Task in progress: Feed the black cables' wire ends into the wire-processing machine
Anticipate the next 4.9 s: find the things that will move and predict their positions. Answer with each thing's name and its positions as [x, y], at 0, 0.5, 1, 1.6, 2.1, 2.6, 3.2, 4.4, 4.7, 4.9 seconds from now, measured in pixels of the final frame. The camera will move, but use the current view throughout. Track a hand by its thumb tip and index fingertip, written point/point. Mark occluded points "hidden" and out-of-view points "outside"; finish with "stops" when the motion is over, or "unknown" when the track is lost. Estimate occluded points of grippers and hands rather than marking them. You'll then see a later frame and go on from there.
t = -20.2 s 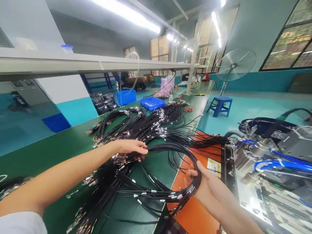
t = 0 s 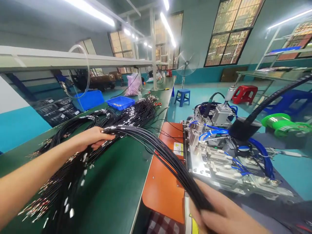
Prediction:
bundle of black cables: [154, 143] [147, 148] [148, 146] [150, 151] [155, 156] [155, 152] [153, 153] [150, 153] stops
single black cable with stripped wire ends: hidden hidden hidden hidden hidden hidden hidden [209, 208] [212, 196] [211, 194]
left hand: [118, 137]/[106, 141] [131, 157]/[132, 150] [125, 142]/[126, 138] [172, 187]/[163, 182] outside unknown

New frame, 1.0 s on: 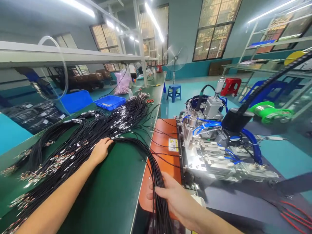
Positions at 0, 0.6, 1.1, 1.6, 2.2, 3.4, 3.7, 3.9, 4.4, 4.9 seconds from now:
bundle of black cables: [141, 146] [144, 153] [149, 156] [149, 152] [147, 154] [144, 154] stops
single black cable with stripped wire ends: hidden hidden hidden hidden hidden [207, 203] [209, 191] [208, 189] [207, 193] [208, 199]
left hand: [116, 145]/[117, 141] [169, 187]/[159, 183] outside unknown
right hand: [153, 189]/[153, 178] outside/[176, 204] outside outside [206, 225]/[200, 230] [217, 204]/[217, 212] [225, 188]/[221, 194] [220, 186]/[218, 194] [212, 188]/[213, 199] [210, 191]/[213, 208]

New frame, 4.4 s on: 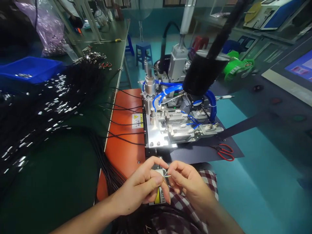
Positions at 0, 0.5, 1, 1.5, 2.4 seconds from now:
single black cable with stripped wire ends: [163, 176] [164, 182] [146, 194] [157, 184] [164, 174]
left hand: [165, 175]/[168, 171] [162, 178]/[162, 174] [113, 129]/[116, 130] [158, 181]/[158, 170] [165, 176]/[168, 170]
right hand: [169, 169]/[169, 177] [165, 175]/[169, 186] [167, 177]/[171, 189] [168, 170]/[172, 181] [167, 173]/[169, 179]

